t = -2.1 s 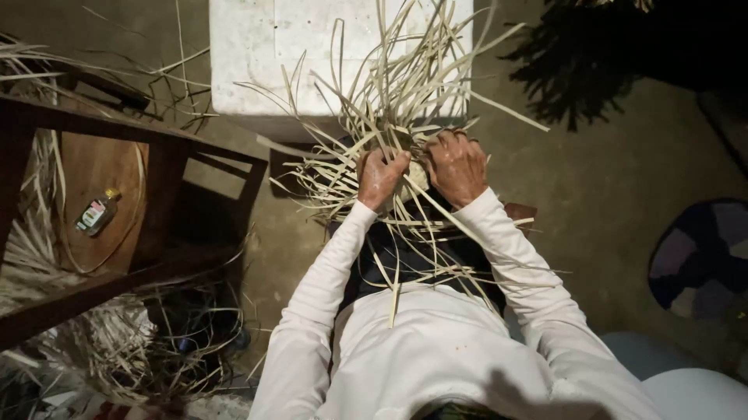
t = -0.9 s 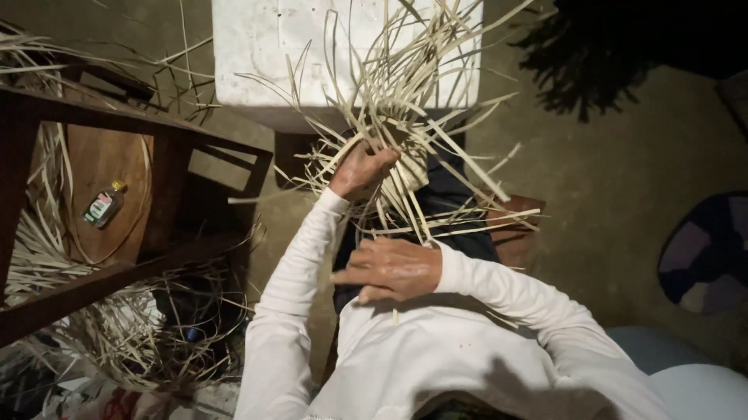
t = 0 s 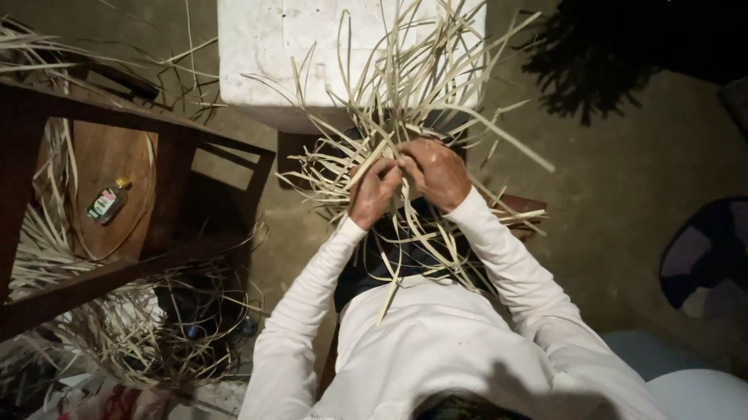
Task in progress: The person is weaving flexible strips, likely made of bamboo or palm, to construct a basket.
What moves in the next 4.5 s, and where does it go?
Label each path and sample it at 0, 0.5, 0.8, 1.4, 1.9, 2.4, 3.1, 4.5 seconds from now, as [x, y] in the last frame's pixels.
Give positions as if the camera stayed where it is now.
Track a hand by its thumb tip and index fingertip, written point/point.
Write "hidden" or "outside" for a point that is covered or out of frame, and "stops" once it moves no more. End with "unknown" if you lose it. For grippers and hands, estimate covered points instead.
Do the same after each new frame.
left hand: [400, 170]/[403, 168] [400, 168]/[403, 167] [402, 163]/[401, 164] [409, 170]/[408, 171] [415, 171]/[412, 173] [409, 163]/[408, 162] [405, 164]/[400, 170] [414, 159]/[412, 163]
right hand: [403, 159]/[401, 152] [408, 189]/[417, 186] [435, 172]/[437, 175] [411, 188]/[421, 187] [422, 155]/[426, 168] [415, 164]/[422, 155] [426, 180]/[447, 191] [447, 163]/[456, 158]

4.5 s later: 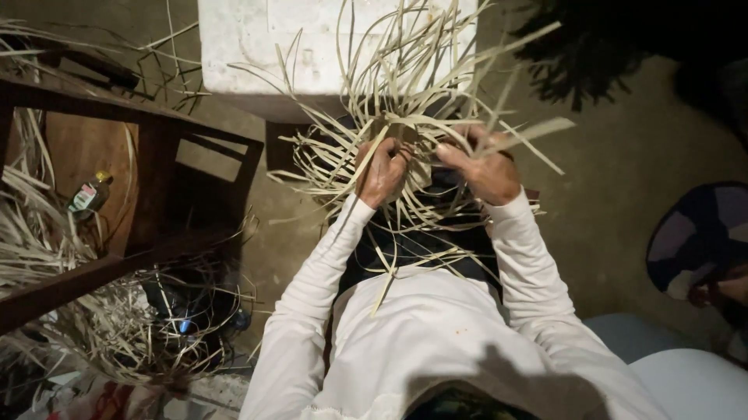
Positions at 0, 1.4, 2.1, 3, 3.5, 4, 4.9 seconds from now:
partly woven palm-strip basket: [400, 149] [400, 152] [401, 152] [398, 152] [396, 154] [397, 153] [382, 149]
left hand: [408, 149]/[406, 154] [409, 146]/[407, 153] [411, 142]/[406, 147] [404, 155]/[405, 152] [407, 152]/[403, 154] [398, 157]/[386, 152] [269, 152]/[289, 180]
right hand: [442, 153]/[450, 148] [424, 158]/[415, 147] [428, 158]/[420, 147] [392, 192]/[397, 188] [374, 211]/[375, 205] [412, 169]/[410, 159] [407, 180]/[403, 167]

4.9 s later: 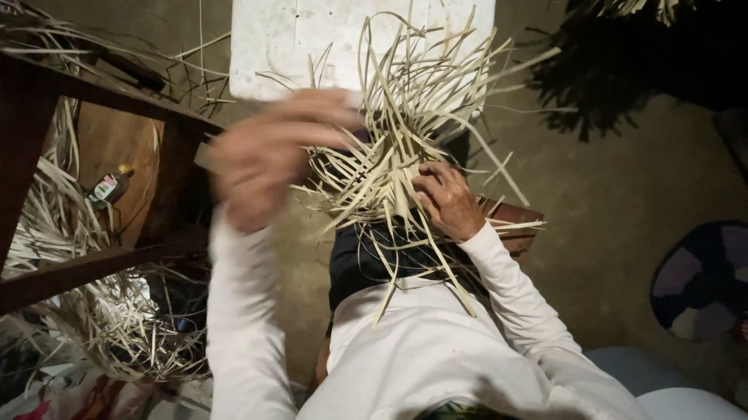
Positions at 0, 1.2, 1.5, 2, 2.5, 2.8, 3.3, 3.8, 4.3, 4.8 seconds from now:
partly woven palm-strip basket: [397, 163] [406, 169] stops
left hand: [302, 159]/[319, 186] [405, 164]/[395, 174] [403, 163]/[399, 172] [406, 172]/[406, 176] [416, 180]/[413, 184] [416, 181]/[414, 186] [416, 177]/[417, 178] [412, 181]/[413, 183] [416, 184]/[414, 184] [410, 173]/[411, 171]
right hand: [420, 195]/[417, 182] [424, 198]/[417, 184] [430, 184]/[421, 172] [410, 172]/[408, 164] [415, 174]/[420, 166] [416, 184]/[422, 178] [440, 190]/[451, 183] [422, 194]/[429, 198] [425, 171]/[422, 181] [412, 172]/[430, 176]

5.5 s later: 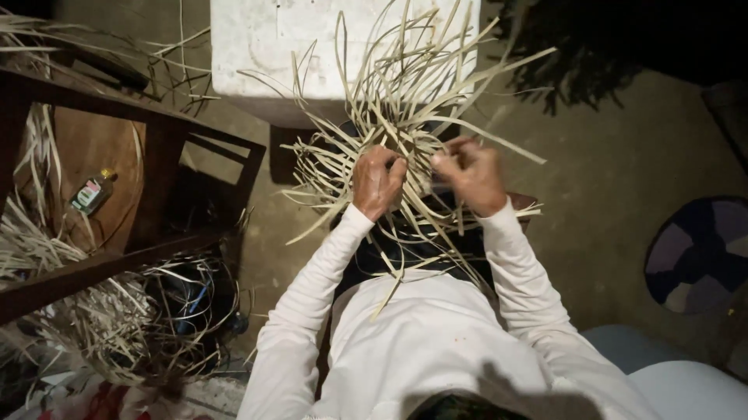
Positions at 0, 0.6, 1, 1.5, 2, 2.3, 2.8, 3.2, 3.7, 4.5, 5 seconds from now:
right hand: [429, 163]/[439, 160] [413, 159]/[420, 175] [414, 165]/[415, 151] [426, 170]/[433, 159] [419, 175]/[433, 173] [424, 174]/[439, 174] [418, 166]/[428, 172] [419, 160]/[430, 155] [416, 164]/[426, 146] [414, 156]/[425, 148] [501, 136]/[492, 125]

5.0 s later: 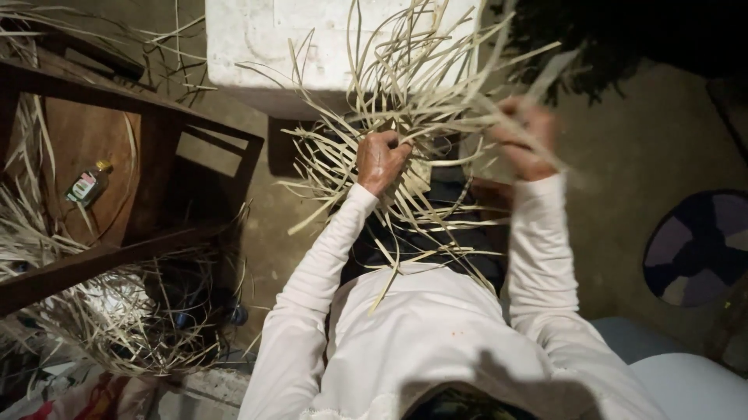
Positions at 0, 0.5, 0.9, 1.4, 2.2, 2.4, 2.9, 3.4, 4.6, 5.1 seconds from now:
left hand: [408, 146]/[402, 153] [405, 141]/[406, 146] [399, 127]/[397, 126] [388, 127]/[363, 122] [411, 143]/[403, 146] [412, 146]/[406, 148] [415, 151]/[409, 149] [411, 151]/[406, 158] [420, 157]/[413, 154] [415, 153]/[414, 157]
right hand: [503, 127]/[494, 115] [541, 221]/[514, 183] [426, 179]/[420, 161] [423, 183]/[413, 153] [445, 165]/[444, 150] [429, 134]/[426, 122] [431, 134]/[435, 137] [431, 169]/[430, 161] [446, 162]/[454, 164] [382, 216]/[398, 222]

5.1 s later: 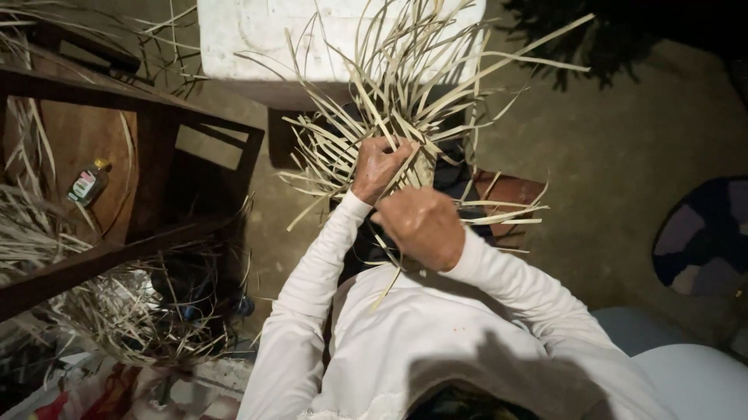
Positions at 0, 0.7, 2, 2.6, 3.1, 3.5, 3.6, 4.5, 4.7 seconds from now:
partly woven palm-strip basket: [404, 152] [396, 151] [398, 143] [392, 143] [392, 144] [396, 143] [397, 145] stops
left hand: [413, 144]/[412, 148] [400, 153]/[397, 160] [388, 150]/[384, 156] [389, 152]/[384, 158] [392, 155]/[392, 157] [394, 151]/[398, 151] [394, 152]/[397, 153] [405, 156]/[404, 158] [403, 154]/[401, 153]
right hand: [379, 211]/[395, 216] [407, 172]/[414, 164] [426, 168]/[432, 171] [409, 157]/[399, 147] [394, 156]/[398, 137] [403, 157]/[408, 153] [401, 169]/[405, 166] [410, 148]/[415, 166] [411, 149]/[418, 141]

